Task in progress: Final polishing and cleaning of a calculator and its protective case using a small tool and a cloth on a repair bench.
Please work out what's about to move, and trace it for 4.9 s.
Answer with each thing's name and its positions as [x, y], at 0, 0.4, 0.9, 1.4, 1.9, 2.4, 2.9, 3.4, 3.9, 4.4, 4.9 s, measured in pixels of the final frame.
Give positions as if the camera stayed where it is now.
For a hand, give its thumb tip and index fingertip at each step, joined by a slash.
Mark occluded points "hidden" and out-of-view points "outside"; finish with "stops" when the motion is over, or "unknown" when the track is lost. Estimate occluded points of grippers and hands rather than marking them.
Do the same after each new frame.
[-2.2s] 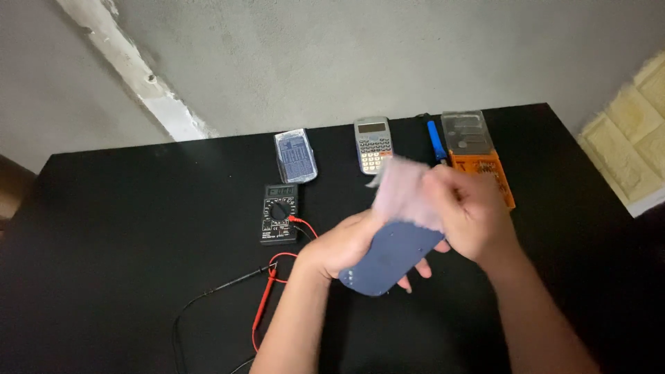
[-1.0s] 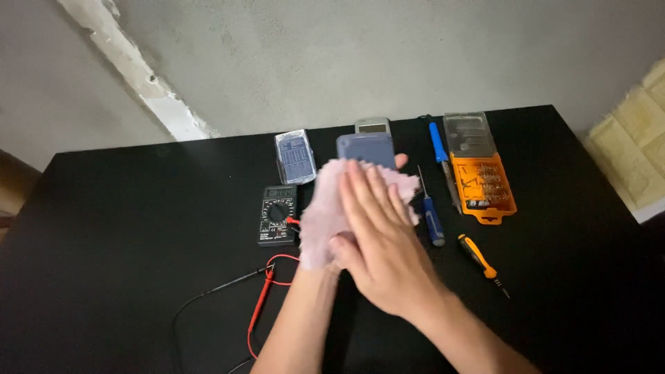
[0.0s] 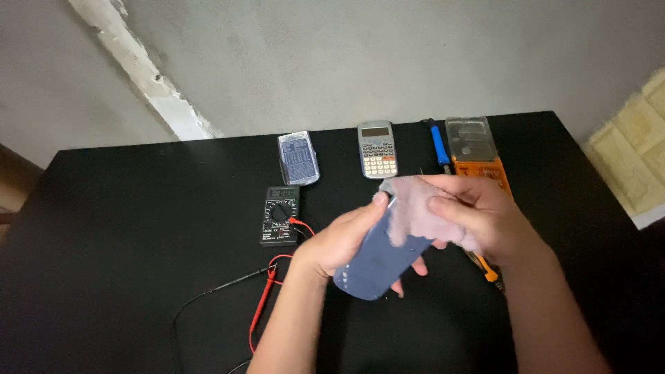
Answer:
scientific calculator with blue back: [387, 246] [386, 246] [382, 238] [390, 239] [390, 238] [375, 233] [384, 237] stops
pink cleaning cloth: [421, 211] [413, 207] [412, 200] [409, 189] [407, 188] [403, 190] [404, 191] [409, 193] [419, 201] [432, 187] [413, 197]
left hand: [384, 199]/[421, 234] [389, 205]/[415, 235] [376, 192]/[398, 220] [387, 176]/[419, 212] [400, 188]/[423, 218] [375, 186]/[411, 214] [403, 191]/[421, 214] [385, 185]/[417, 213] [385, 186]/[416, 213] [391, 202]/[420, 232] [389, 192]/[418, 225]
right hand: [426, 203]/[411, 182] [425, 195]/[404, 180] [430, 183]/[406, 170] [417, 194]/[413, 167] [409, 181]/[410, 180] [408, 190]/[400, 178] [398, 203]/[401, 188] [403, 186]/[399, 185] [417, 206]/[404, 175] [424, 182]/[421, 193] [410, 188]/[409, 184]

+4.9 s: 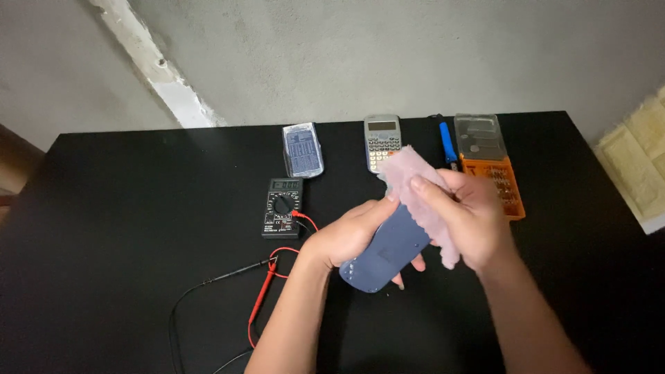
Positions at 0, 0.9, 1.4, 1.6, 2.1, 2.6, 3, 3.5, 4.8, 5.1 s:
scientific calculator with blue back: [391, 239] [396, 224] [397, 227] [401, 228] [402, 229] [387, 221] [391, 221] [402, 233] [405, 187] [321, 165]
pink cleaning cloth: [421, 194] [417, 175] [418, 174] [417, 173] [419, 174] [416, 178] [422, 178] [411, 172] [409, 185] [340, 219]
left hand: [398, 188]/[426, 223] [373, 171]/[410, 194] [371, 169]/[413, 196] [373, 174]/[400, 219] [377, 172]/[421, 199] [363, 163]/[418, 192] [371, 163]/[422, 189] [369, 166]/[415, 158] [376, 171]/[416, 147] [259, 154]/[331, 118]
right hand: [418, 185]/[417, 181] [396, 204]/[434, 127] [400, 211]/[431, 121] [392, 210]/[432, 124] [394, 211]/[434, 125] [417, 206]/[427, 130] [426, 209]/[430, 127] [386, 221]/[443, 122] [388, 208]/[396, 150] [350, 249]/[327, 213]

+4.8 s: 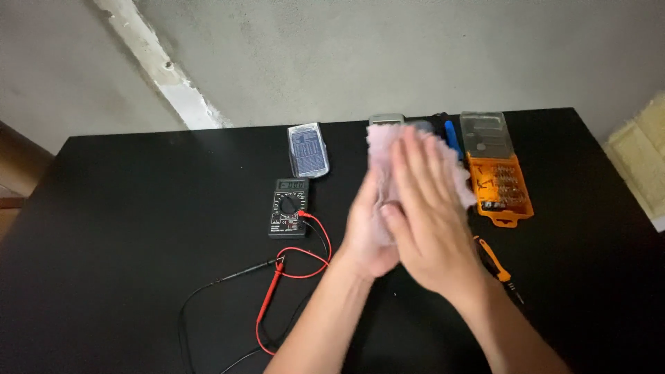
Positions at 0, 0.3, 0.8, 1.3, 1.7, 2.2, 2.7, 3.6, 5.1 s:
scientific calculator with blue back: [407, 182] [323, 160] [393, 166] [428, 227] [343, 169] [375, 174] [407, 201] [416, 230] [399, 234]
pink cleaning cloth: [410, 179] [343, 213] [400, 198] [434, 175] [353, 228] [379, 223] [423, 163] [438, 178] [447, 211]
left hand: [378, 166]/[417, 142] [262, 150]/[332, 113] [360, 149]/[416, 143] [416, 175]/[461, 210] [304, 151]/[357, 133] [346, 145]/[385, 128] [391, 158]/[420, 134] [385, 164]/[442, 149] [394, 184]/[439, 197]
right hand: [390, 202]/[397, 144] [353, 243]/[329, 208] [406, 195]/[414, 138] [438, 174]/[475, 128] [356, 224]/[352, 178] [380, 213]/[382, 155] [419, 187]/[420, 158] [403, 198]/[406, 142] [448, 203]/[423, 160]

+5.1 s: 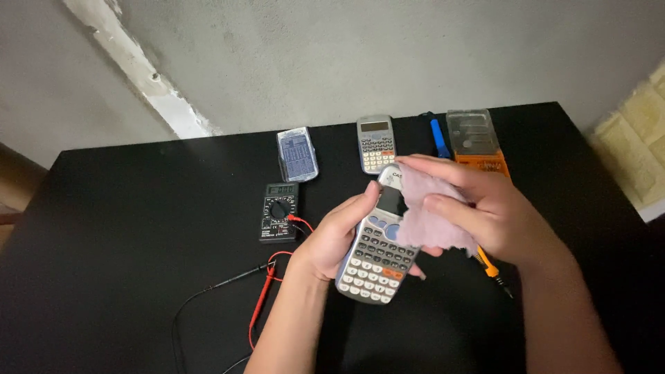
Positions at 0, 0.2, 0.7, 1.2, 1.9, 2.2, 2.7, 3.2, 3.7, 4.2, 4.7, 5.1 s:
scientific calculator with blue back: [386, 235] [397, 244] [389, 244] [390, 244] [400, 247] [392, 243] [380, 248] [379, 250] [375, 242] [376, 248] [369, 253] [383, 236]
pink cleaning cloth: [431, 211] [420, 213] [411, 215] [420, 220] [420, 206] [426, 220] [420, 225] [435, 228] [432, 213] [428, 210] [420, 212] [420, 215]
left hand: [377, 186]/[425, 197] [390, 184]/[426, 218] [378, 182]/[415, 203] [376, 180]/[408, 205] [372, 176]/[422, 187] [364, 174]/[416, 213] [382, 183]/[420, 223] [386, 187]/[419, 246] [364, 165]/[417, 230] [381, 176]/[422, 228] [383, 185]/[418, 259] [366, 175]/[414, 227]
right hand: [432, 202]/[406, 161] [404, 186]/[404, 190] [397, 198]/[398, 199] [405, 221]/[410, 185] [401, 187]/[415, 191] [409, 219]/[405, 184] [403, 222]/[408, 191] [417, 247]/[399, 196] [418, 212]/[412, 173] [413, 219]/[401, 178] [405, 212]/[404, 183] [399, 212]/[394, 183]

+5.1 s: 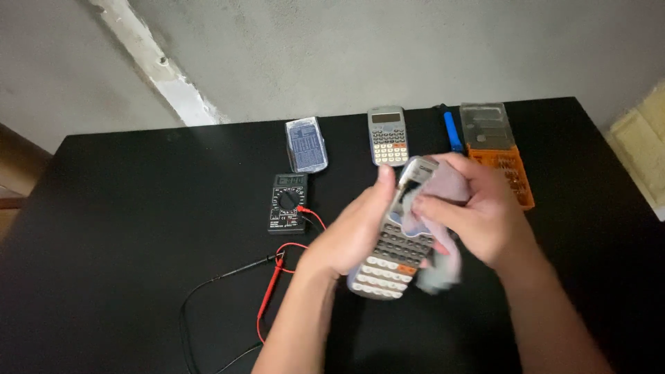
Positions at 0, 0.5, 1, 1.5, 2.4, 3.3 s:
scientific calculator with blue back: [401, 231] [416, 212] [417, 198] [416, 193] [402, 178] [419, 189]
pink cleaning cloth: [439, 210] [435, 198] [448, 190] [429, 203] [411, 205] [440, 214]
left hand: [387, 167]/[432, 222] [374, 176]/[429, 166] [390, 195]/[428, 141] [390, 196]/[417, 133] [362, 180]/[406, 138] [380, 179]/[432, 160]
right hand: [416, 207]/[412, 176] [413, 187]/[408, 170] [443, 169]/[451, 131] [440, 173]/[476, 121] [396, 188]/[472, 126] [454, 162]/[441, 167]

